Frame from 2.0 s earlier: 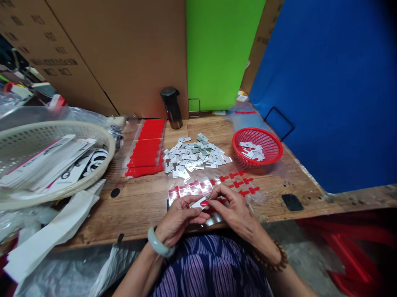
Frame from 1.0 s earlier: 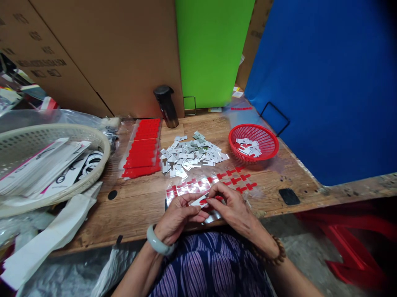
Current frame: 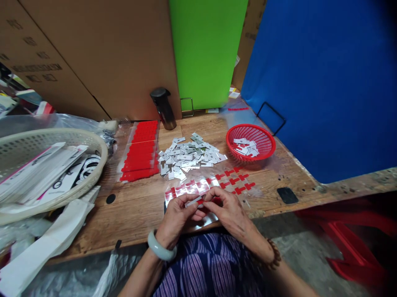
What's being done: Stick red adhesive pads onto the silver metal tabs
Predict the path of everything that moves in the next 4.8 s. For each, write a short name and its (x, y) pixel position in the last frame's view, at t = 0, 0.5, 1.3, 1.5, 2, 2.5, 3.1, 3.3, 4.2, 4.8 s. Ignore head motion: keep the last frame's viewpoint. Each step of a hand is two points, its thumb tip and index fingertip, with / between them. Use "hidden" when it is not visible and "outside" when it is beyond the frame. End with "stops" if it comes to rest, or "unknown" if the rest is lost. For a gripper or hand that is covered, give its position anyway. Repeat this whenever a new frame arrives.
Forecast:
left hand: (203, 203)/(201, 198) (203, 204)/(201, 196) (204, 203)/(201, 197) (204, 203)/(202, 197) (203, 203)/(200, 197) (198, 205)/(196, 199) (201, 207)/(200, 200) (200, 204)/(200, 199) (194, 196)/(192, 192) (193, 195)/(192, 193)
right hand: (207, 202)/(206, 205) (210, 198)/(207, 202) (210, 197)/(207, 200) (210, 197)/(207, 199) (209, 198)/(205, 198) (214, 188)/(210, 184) (200, 197)/(202, 203) (201, 198)/(202, 202) (228, 153)/(227, 155) (186, 158)/(186, 161)

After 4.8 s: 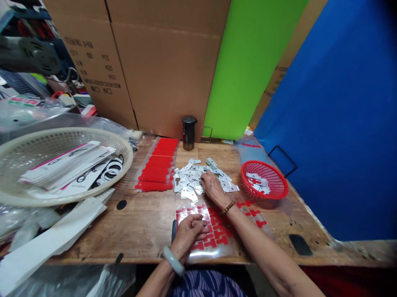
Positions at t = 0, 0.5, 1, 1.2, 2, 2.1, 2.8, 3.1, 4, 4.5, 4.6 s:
silver metal tab: hidden (206, 196) (215, 230) (221, 238) (199, 215) (199, 214) (201, 213) (201, 213) (202, 212) (209, 220) (211, 224)
red adhesive pad: hidden hidden hidden hidden hidden hidden hidden hidden (214, 219) (221, 223) (221, 227)
left hand: (207, 221)/(203, 218) (203, 207)/(204, 208) (216, 226)/(217, 232) (221, 235)/(225, 243) (202, 215)/(202, 215) (201, 215)/(201, 212) (206, 215)/(202, 210) (207, 216)/(203, 210) (207, 216)/(202, 209) (212, 228)/(208, 216) (214, 232)/(211, 219)
right hand: (202, 181)/(202, 184) (208, 196)/(208, 201) (220, 223)/(216, 213) (226, 235)/(222, 228) (221, 217)/(217, 214) (221, 216)/(217, 215) (221, 216)/(217, 215) (222, 215)/(217, 211) (220, 218)/(220, 223) (226, 224)/(230, 226) (227, 225)/(230, 227)

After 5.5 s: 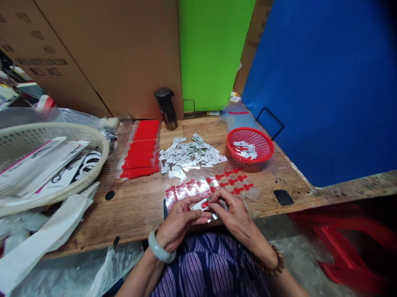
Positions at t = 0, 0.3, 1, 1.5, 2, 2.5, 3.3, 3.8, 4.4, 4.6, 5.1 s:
silver metal tab: (200, 205) (200, 205) (198, 203) (196, 202) (196, 203) (197, 203) (194, 206) (195, 208) (196, 207) (194, 208) (218, 171)
red adhesive pad: (205, 204) (204, 204) (203, 204) (203, 202) (204, 203) (203, 203) (200, 208) (203, 209) (204, 210) (202, 212) (223, 177)
left hand: (206, 212)/(205, 199) (205, 212)/(204, 198) (206, 207)/(203, 200) (205, 205)/(201, 198) (205, 206)/(202, 199) (206, 206)/(202, 200) (203, 208)/(199, 202) (203, 210)/(201, 203) (205, 205)/(203, 204) (205, 205)/(202, 206) (201, 199)/(200, 198)
right hand: (213, 203)/(213, 206) (212, 204)/(213, 206) (211, 203)/(210, 206) (210, 204)/(209, 208) (212, 200)/(211, 202) (211, 200)/(210, 204) (215, 194)/(214, 190) (205, 197)/(205, 204) (204, 200)/(207, 206) (202, 203)/(207, 207) (227, 177)/(230, 179)

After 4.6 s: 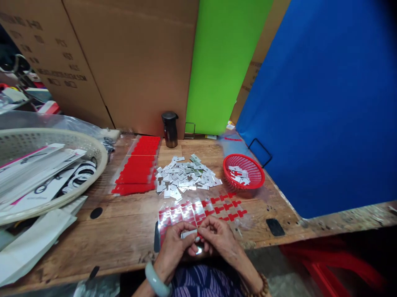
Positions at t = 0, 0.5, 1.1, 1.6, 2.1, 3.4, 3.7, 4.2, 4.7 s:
silver metal tab: (189, 234) (216, 195) hidden hidden hidden hidden hidden hidden hidden
red adhesive pad: (197, 238) (219, 202) hidden hidden hidden hidden hidden hidden hidden
silver metal tab: hidden hidden hidden hidden (191, 208) (193, 220) (189, 217) stops
left hand: (201, 231)/(196, 232) (197, 224)/(195, 223) (195, 223)/(193, 222) (195, 224)/(193, 222) (191, 208)/(188, 205) (192, 222)/(192, 221) (189, 219)/(189, 214) (192, 220)/(187, 215) (193, 222)/(189, 215)
right hand: (197, 229)/(201, 233) (224, 202)/(226, 204) (206, 184)/(203, 182) (201, 180)/(203, 184) (195, 202)/(196, 204) (225, 223)/(223, 225) (214, 228)/(211, 230) (208, 220)/(205, 221) (208, 224)/(204, 221)

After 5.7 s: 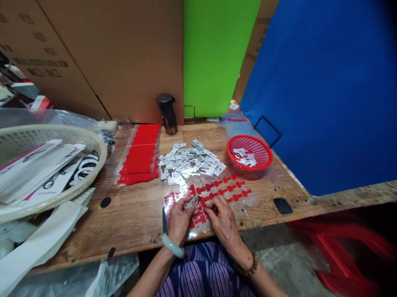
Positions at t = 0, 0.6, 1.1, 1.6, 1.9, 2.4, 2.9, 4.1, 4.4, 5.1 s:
silver metal tab: (192, 202) (199, 208) (201, 213) (201, 213) (201, 213) (199, 211) stops
red adhesive pad: (204, 205) (207, 211) (206, 215) (206, 214) (206, 213) (206, 212) stops
left hand: (199, 205)/(194, 199) (204, 217)/(201, 203) (208, 222)/(204, 207) (209, 221)/(206, 206) (208, 221)/(205, 205) (208, 216)/(205, 206) (204, 211)/(200, 204) stops

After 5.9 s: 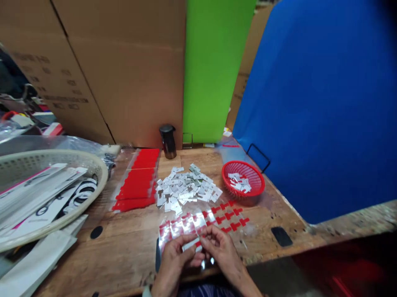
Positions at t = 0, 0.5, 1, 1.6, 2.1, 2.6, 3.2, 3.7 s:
silver metal tab: (191, 244) (193, 249) (207, 232) hidden hidden hidden hidden hidden
red adhesive pad: (198, 247) (207, 239) (214, 231) hidden hidden hidden hidden hidden
silver metal tab: hidden hidden hidden hidden hidden (195, 228) (205, 237) (206, 240)
right hand: (200, 237)/(202, 239) (198, 243)/(205, 245) (217, 221)/(223, 227) (213, 189)/(209, 188) (208, 186)/(206, 187) (197, 228)/(196, 223) (211, 244)/(205, 229) (210, 241)/(205, 233)

